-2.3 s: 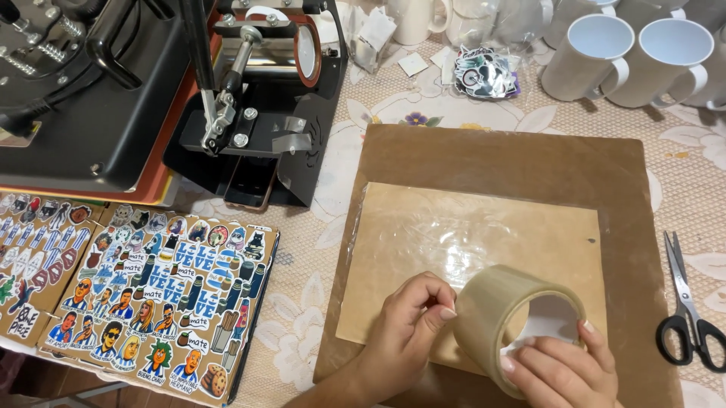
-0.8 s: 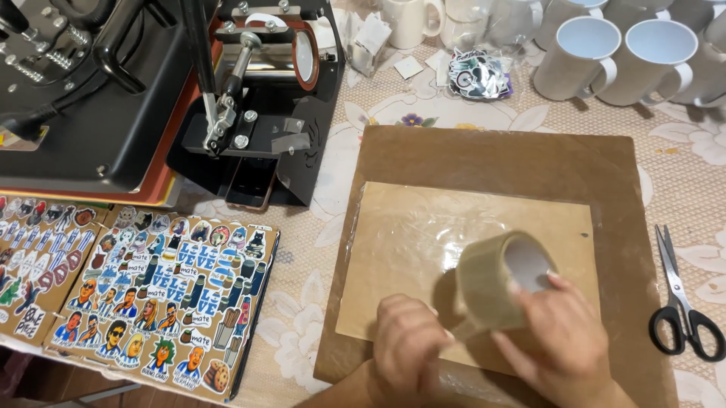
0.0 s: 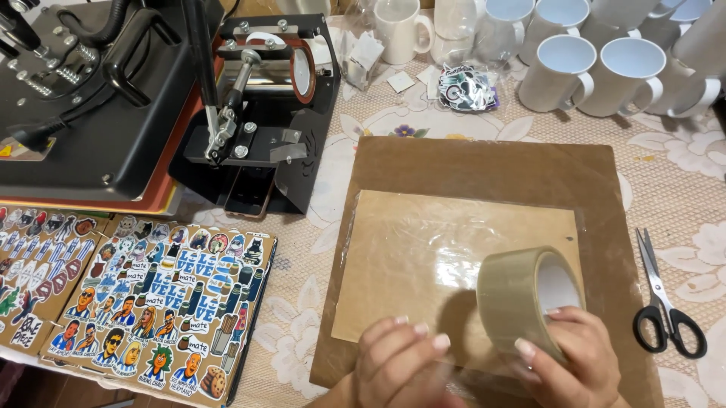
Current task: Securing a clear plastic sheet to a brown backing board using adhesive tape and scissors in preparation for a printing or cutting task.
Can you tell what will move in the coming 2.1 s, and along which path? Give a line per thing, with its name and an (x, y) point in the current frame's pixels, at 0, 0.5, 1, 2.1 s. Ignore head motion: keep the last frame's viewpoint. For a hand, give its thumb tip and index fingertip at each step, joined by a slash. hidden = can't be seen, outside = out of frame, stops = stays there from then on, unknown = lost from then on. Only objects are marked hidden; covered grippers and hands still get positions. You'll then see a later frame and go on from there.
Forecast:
roll of clear packing tape: (530, 304) (550, 310) (546, 319) (466, 335)
right hand: (515, 354)/(527, 345) (514, 347)/(537, 358) (532, 348)/(520, 364) (476, 360)/(502, 341)

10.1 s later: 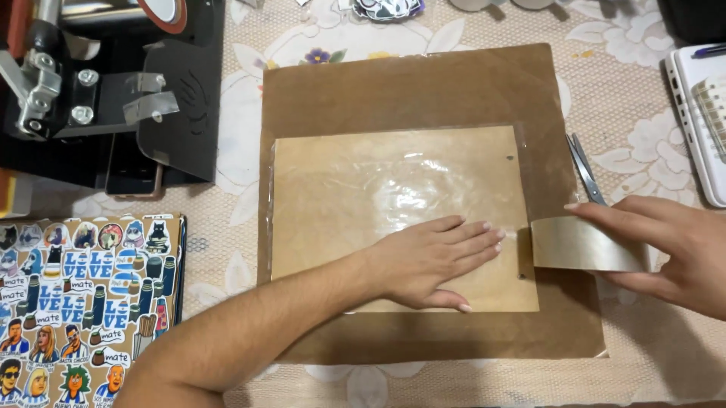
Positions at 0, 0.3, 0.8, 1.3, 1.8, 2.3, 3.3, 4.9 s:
roll of clear packing tape: (590, 245) (594, 247) (616, 243) (617, 244) (623, 245) (628, 246) (632, 248) (524, 152)
black-handled scissors: (591, 185) (591, 185) (591, 185) (591, 185) (619, 206) (601, 241) (564, 312) (597, 276)
left hand: (468, 311)/(498, 248) (489, 314)/(527, 257) (486, 315)/(528, 260) (608, 246)/(626, 194) (618, 247)/(646, 217) (628, 248)/(645, 223) (634, 251)/(633, 234) (473, 180)/(493, 123)
right hand: (607, 275)/(575, 204) (618, 278)/(584, 208) (648, 267)/(603, 207) (694, 222)/(670, 184) (658, 246)/(644, 210) unknown

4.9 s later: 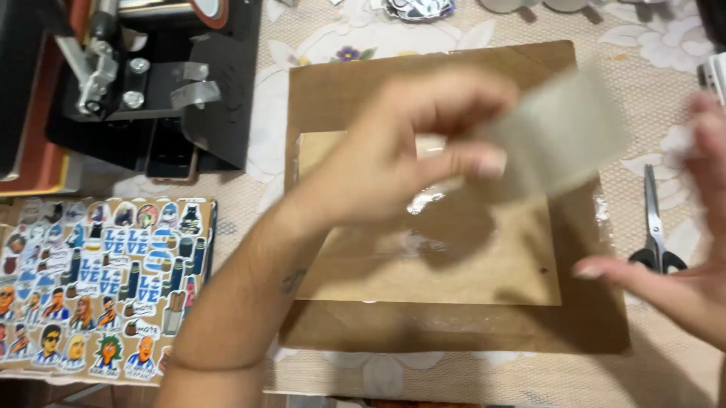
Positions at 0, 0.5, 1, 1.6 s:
roll of clear packing tape: (552, 136) (467, 254) (446, 261) (438, 271)
left hand: (502, 161)/(523, 109) (354, 215)/(383, 206) (395, 255)/(396, 225) (394, 239)/(391, 232)
right hand: (591, 276)/(707, 117) (484, 296)/(500, 258) (460, 294)/(479, 274) (443, 306)/(453, 273)

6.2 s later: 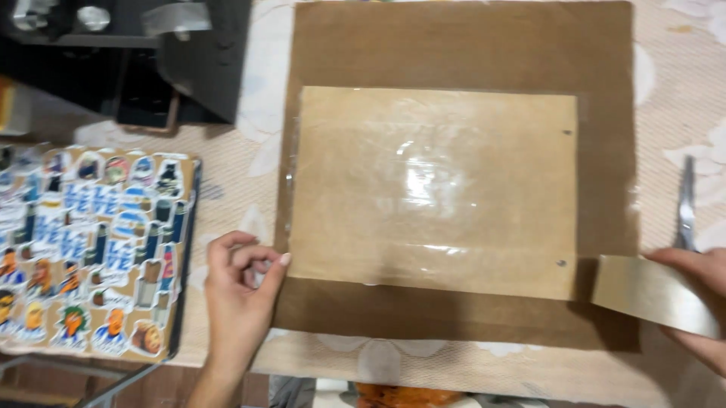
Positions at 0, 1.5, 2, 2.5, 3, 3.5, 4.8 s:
roll of clear packing tape: hidden hidden hidden (626, 280) (622, 286) (638, 295) (640, 299)
black-handled scissors: (686, 218) (686, 218) (686, 218) (686, 218) (686, 218) (686, 218) (667, 226)
left hand: (284, 260)/(251, 243) (287, 263)/(264, 238) (262, 260)/(261, 241) (418, 342)/(408, 262) (457, 341)/(503, 278) (490, 347)/(548, 286) (543, 349)/(579, 298)

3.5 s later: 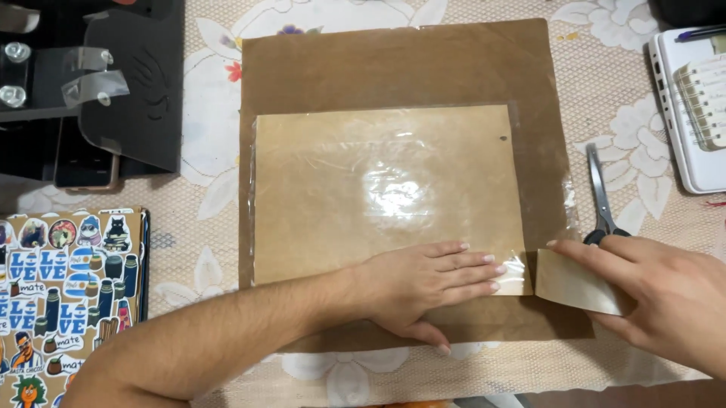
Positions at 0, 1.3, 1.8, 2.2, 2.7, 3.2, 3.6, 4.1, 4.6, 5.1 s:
roll of clear packing tape: (584, 281) (588, 284) (609, 281) (621, 287) (625, 286) (627, 280) (636, 272) (687, 237) (620, 107) (649, 181)
black-handled scissors: (602, 211) (599, 213) (666, 221) (623, 278) (563, 358) (565, 346) (576, 342) (644, 309) (649, 296) (649, 296)
left hand: (449, 353)/(495, 286) (496, 347)/(526, 293) (588, 277)/(618, 249) (611, 283)/(616, 274) (623, 285)/(630, 277) (623, 279)/(636, 272) (622, 272)/(642, 264) (631, 248)/(656, 231) (597, 151)/(599, 120) (685, 185)/(687, 165)
right hand: (590, 310)/(560, 243) (611, 244)/(603, 205) (659, 251)/(664, 221) unknown

